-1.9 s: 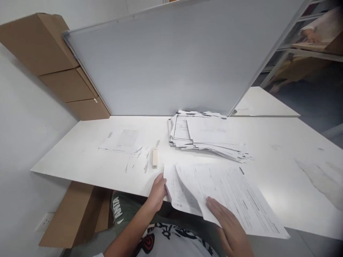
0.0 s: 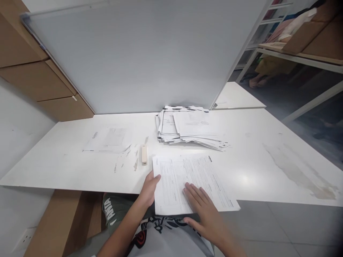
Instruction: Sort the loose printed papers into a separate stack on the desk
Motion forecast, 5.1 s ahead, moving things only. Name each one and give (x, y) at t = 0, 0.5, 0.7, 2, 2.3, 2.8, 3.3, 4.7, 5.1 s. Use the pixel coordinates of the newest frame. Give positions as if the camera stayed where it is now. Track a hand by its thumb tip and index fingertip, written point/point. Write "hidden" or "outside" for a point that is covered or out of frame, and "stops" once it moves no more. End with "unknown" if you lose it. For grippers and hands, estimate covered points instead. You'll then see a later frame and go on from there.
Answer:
large printed sheets: (190, 183) (169, 198) (169, 196) (168, 185) (169, 183) (169, 178) (127, 194) (104, 138) (104, 140)
cream stapler: (144, 155) (144, 155) (144, 155) (144, 156) (145, 157) (145, 158) (151, 156) (175, 166) (176, 167)
left hand: (163, 175)/(164, 168) (149, 186)/(151, 176) (150, 184)/(151, 174) (146, 175)/(140, 164) (146, 176)/(140, 164) (146, 175)/(141, 164) (97, 186)/(94, 175) (112, 148)/(116, 141) (105, 146)/(107, 142)
right hand: (185, 213)/(183, 188) (154, 167)/(150, 156) (151, 162)/(146, 152) (138, 145)/(140, 139) (137, 146)/(139, 143) (141, 148)/(139, 145) (145, 150)/(144, 148) (173, 146)/(170, 143) (178, 133)/(180, 126)

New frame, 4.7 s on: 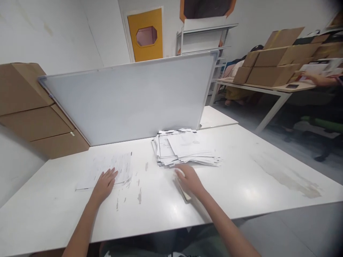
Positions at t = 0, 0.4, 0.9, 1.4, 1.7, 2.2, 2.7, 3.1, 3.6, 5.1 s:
cream stapler: (183, 190) (183, 191) (183, 191) (183, 191) (183, 191) (183, 191) (183, 191) (183, 191) (183, 191) (187, 184)
small sheets with oval stamp: (189, 145) (190, 147) (188, 147) (191, 144) (165, 185) (163, 198) (148, 215) (156, 232) (147, 231) (212, 213)
left hand: (114, 180)/(118, 171) (107, 179)/(109, 174) (105, 179)/(107, 177) (115, 182)/(116, 180) (157, 193)/(158, 186) (148, 210)/(153, 204) (131, 226)/(131, 216) (123, 249)/(125, 238) (116, 245)/(128, 231) (192, 192)/(190, 177)
right hand: (176, 169)/(173, 166) (178, 155)/(178, 149) (183, 153)/(193, 147) (196, 156)/(197, 152) (169, 204)/(169, 191) (150, 218)/(154, 197) (165, 235)/(157, 217) (192, 236)/(182, 218) outside/(138, 243) (234, 199)/(224, 189)

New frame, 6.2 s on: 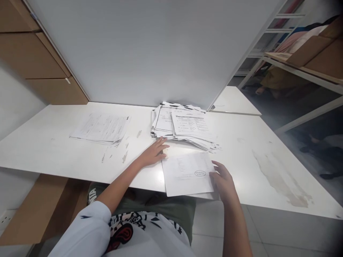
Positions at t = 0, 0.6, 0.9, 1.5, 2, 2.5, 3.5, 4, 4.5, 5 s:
small sheets with oval stamp: (188, 174) (187, 173) (189, 174) (134, 144) (102, 130) (102, 125) stops
small forms with dark printed tables: (190, 124) (190, 124) (190, 124) (190, 124) (183, 124) (185, 121) (194, 160) (200, 192) (195, 192) (180, 186)
left hand: (167, 155)/(171, 147) (167, 155)/(169, 154) (165, 153)/(169, 151) (109, 148)/(109, 143) (82, 132)/(78, 126) (108, 133)/(111, 128) (181, 132)/(183, 131) (180, 178)/(180, 175) (176, 174)/(176, 173) (162, 193)/(165, 183)
right hand: (210, 172)/(210, 162) (210, 171)/(210, 162) (214, 174)/(216, 165) (158, 154)/(163, 144) (174, 133)/(183, 126) (190, 133)/(186, 138) (196, 208)/(195, 195) (206, 208)/(207, 199) (189, 207)/(187, 197) (181, 202)/(171, 195)

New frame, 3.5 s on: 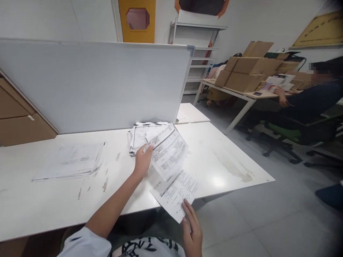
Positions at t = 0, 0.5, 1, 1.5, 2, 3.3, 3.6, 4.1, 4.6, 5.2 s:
small forms with dark printed tables: (170, 170) (183, 199) (179, 200) (164, 199) (167, 203) (157, 206) (156, 209) (159, 207) (157, 192) (161, 194)
left hand: (154, 148)/(156, 147) (164, 192)/(164, 188) (160, 189)/(160, 188) (149, 211)/(151, 201) (137, 207)/(142, 203) (136, 208)/(141, 203) (141, 206)/(144, 200) (140, 209)/(131, 190) (142, 196)/(132, 174) (141, 195)/(135, 177)
right hand: (184, 217)/(180, 204) (190, 213)/(192, 205) (177, 217)/(175, 209) (168, 214)/(159, 212) (185, 214)/(182, 216) (184, 232)/(174, 223) (181, 212)/(180, 217) (181, 200)/(179, 197) (177, 181)/(178, 188) (181, 183)/(179, 180)

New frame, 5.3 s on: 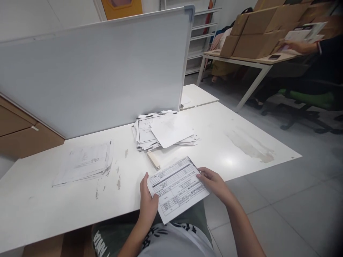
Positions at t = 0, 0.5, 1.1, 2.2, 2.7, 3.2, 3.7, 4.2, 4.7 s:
cream stapler: (153, 160) (153, 160) (153, 160) (152, 160) (155, 164) (154, 166) (152, 159) (140, 166) (140, 166)
small forms with dark printed tables: (177, 188) (179, 177) (183, 173) (186, 176) (98, 145) (87, 168) stops
blank white sheets: (171, 131) (171, 131) (171, 131) (171, 131) (171, 131) (171, 131) (169, 128) (179, 145) (170, 134)
left hand: (156, 190)/(147, 173) (155, 178)/(154, 168) (159, 180)/(159, 169) (156, 180)/(159, 165) (160, 181)/(157, 163) (154, 181)/(155, 165) (159, 180)/(159, 165) (145, 180)/(142, 169) (152, 180)/(152, 170)
right hand: (197, 173)/(195, 173) (196, 165)/(197, 167) (200, 162)/(202, 165) (208, 165)/(208, 167) (122, 145)/(123, 146) (101, 164)/(102, 164) (151, 141)/(155, 135) (188, 162)/(189, 156) (175, 150)/(173, 140)

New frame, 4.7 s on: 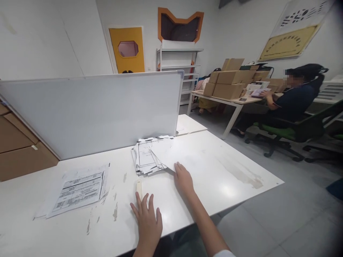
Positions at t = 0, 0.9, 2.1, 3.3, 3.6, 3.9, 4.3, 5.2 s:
blank white sheets: (170, 158) (172, 159) (175, 157) (179, 211) (175, 210) (166, 214) (170, 227) (164, 217)
single blank white sheet: hidden hidden hidden hidden hidden (199, 214) (211, 181) (176, 158)
left hand: (154, 207)/(154, 195) (156, 210)/(157, 199) (154, 208)/(155, 199) (159, 202)/(162, 199) (159, 204)/(160, 202) (154, 209)/(152, 207) (148, 220)/(150, 216) (139, 214)/(140, 211)
right hand: (177, 174)/(174, 163) (180, 173)/(177, 166) (170, 165)/(180, 158) (196, 201)/(202, 188) (202, 202)/(209, 193) (213, 204)/(227, 201) (225, 176)/(226, 170) (184, 211)/(181, 211)

